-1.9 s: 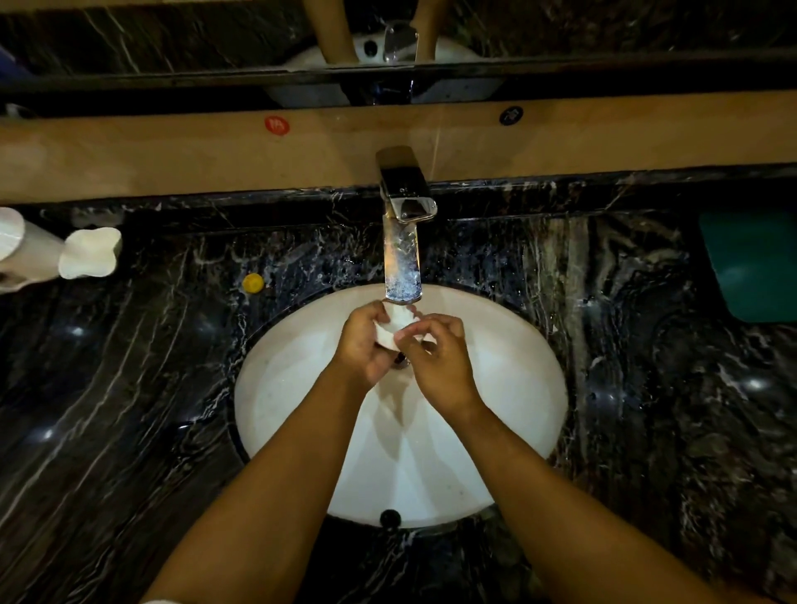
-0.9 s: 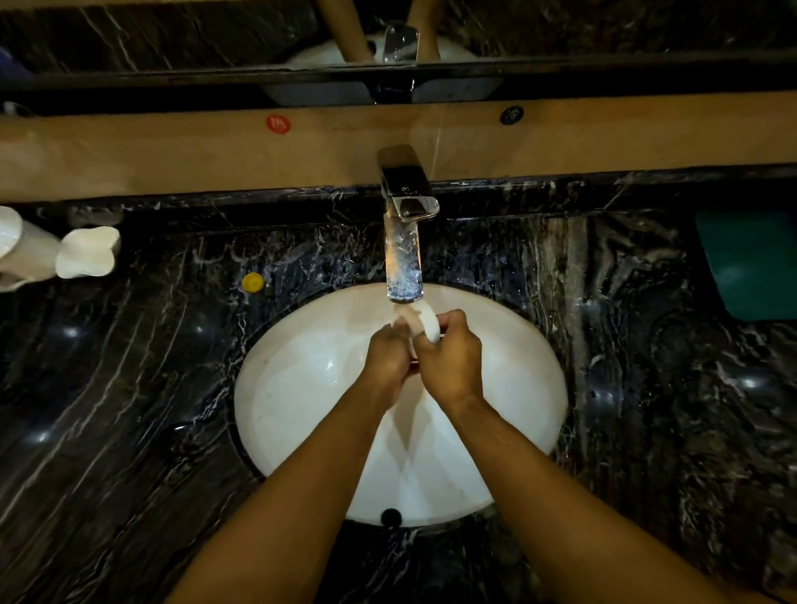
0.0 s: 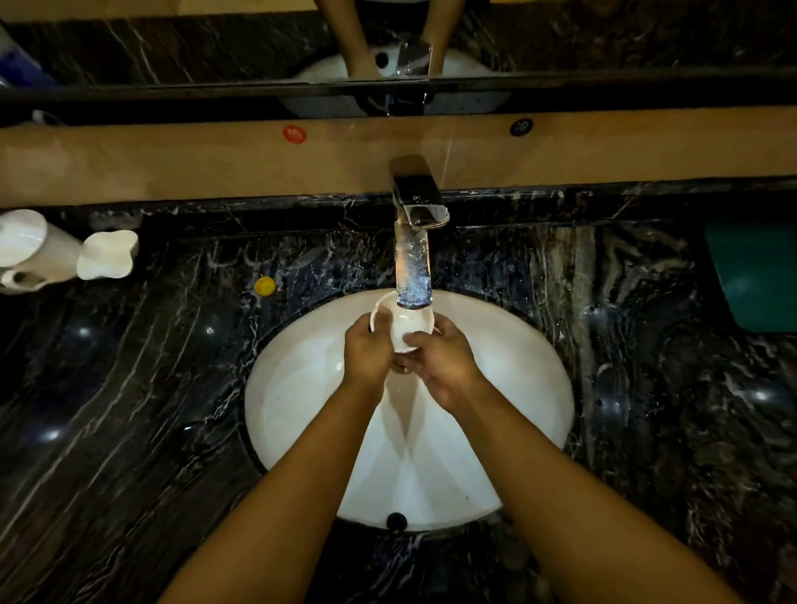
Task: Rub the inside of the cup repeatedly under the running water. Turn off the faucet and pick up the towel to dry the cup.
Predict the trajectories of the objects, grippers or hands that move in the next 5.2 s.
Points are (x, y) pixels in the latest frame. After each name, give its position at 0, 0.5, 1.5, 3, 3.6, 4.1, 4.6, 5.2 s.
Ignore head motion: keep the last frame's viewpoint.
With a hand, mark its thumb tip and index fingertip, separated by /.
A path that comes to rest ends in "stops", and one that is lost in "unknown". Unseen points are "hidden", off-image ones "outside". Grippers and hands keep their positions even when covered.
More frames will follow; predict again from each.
small round white cup: (402, 321) (407, 334) (377, 363) (384, 365) (378, 375) (408, 401) (415, 426) (605, 402)
left hand: (382, 312)/(397, 315) (393, 329)/(403, 326) (367, 390)/(372, 357) (344, 367)/(355, 338) (336, 380)/(354, 346) (377, 412)/(381, 394) (382, 437)/(385, 424) (604, 396)/(598, 386)
right hand: (406, 341)/(410, 317) (457, 301)/(445, 309) (435, 337)/(428, 347) (408, 385)/(408, 362) (407, 400)/(411, 380) (446, 423)/(450, 387) (457, 428)/(449, 414) (672, 392)/(655, 389)

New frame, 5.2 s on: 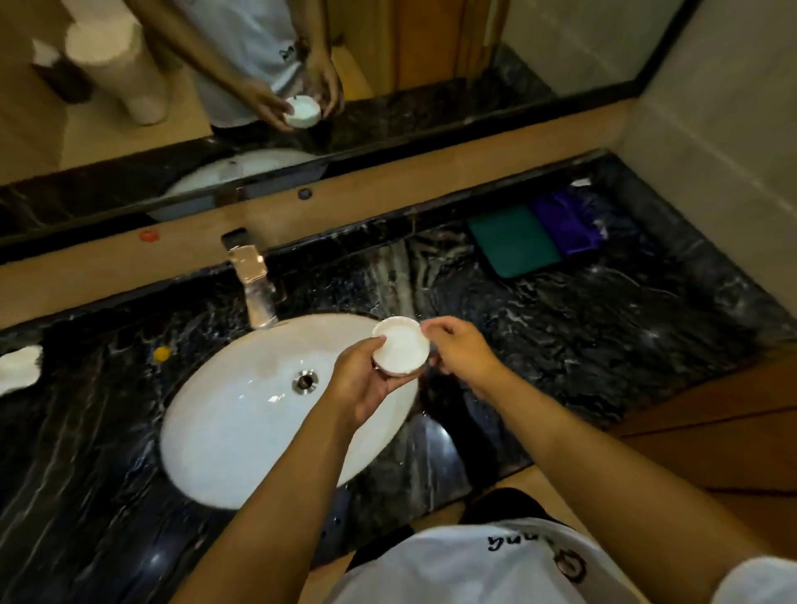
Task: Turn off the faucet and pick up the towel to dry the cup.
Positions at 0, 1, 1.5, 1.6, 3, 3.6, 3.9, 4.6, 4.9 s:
small round white cup: (400, 346) (523, 241) (499, 285) (485, 298) (485, 321) (487, 322) (477, 310) (485, 295) (514, 305)
purple towel: (568, 222) (543, 229) (496, 287) (488, 301) (499, 336) (544, 329) (545, 279) (503, 282) (508, 270)
left hand: (392, 341)/(398, 339) (519, 240)/(510, 242) (489, 260)/(512, 254) (470, 271)/(504, 269) (469, 284)/(500, 295) (494, 292)/(497, 294) (470, 298)/(471, 295) (477, 296)/(495, 301) (503, 276)/(516, 308)
right hand: (432, 325)/(426, 328) (554, 223)/(559, 215) (515, 285)/(505, 265) (497, 293)/(498, 293) (502, 319)/(507, 319) (553, 322)/(574, 313) (578, 249)/(543, 253) (516, 283)/(511, 285) (528, 275)/(524, 284)

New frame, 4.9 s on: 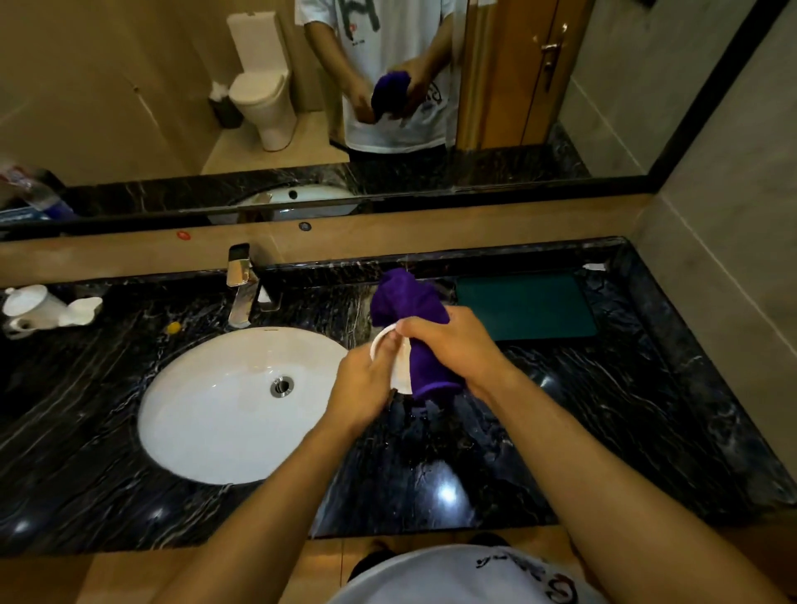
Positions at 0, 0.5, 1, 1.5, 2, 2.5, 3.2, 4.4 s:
small round white cup: (394, 356) (388, 336) (390, 328) (377, 321) (382, 328) (442, 314) (492, 301) (491, 305)
purple towel: (417, 326) (419, 332) (417, 349) (407, 314) (409, 334) (526, 357) (547, 295) (558, 297)
left hand: (394, 328)/(406, 361) (389, 331)/(402, 365) (375, 324)/(408, 350) (383, 318)/(409, 329) (375, 325)/(405, 350) (431, 305)/(443, 340) (482, 288)/(478, 319) (475, 312)/(477, 329)
right hand: (397, 330)/(407, 340) (400, 337)/(402, 341) (395, 342)/(397, 343) (382, 325)/(387, 326) (391, 334)/(389, 338) (514, 357)/(520, 351) (541, 302)/(566, 288) (513, 302)/(503, 294)

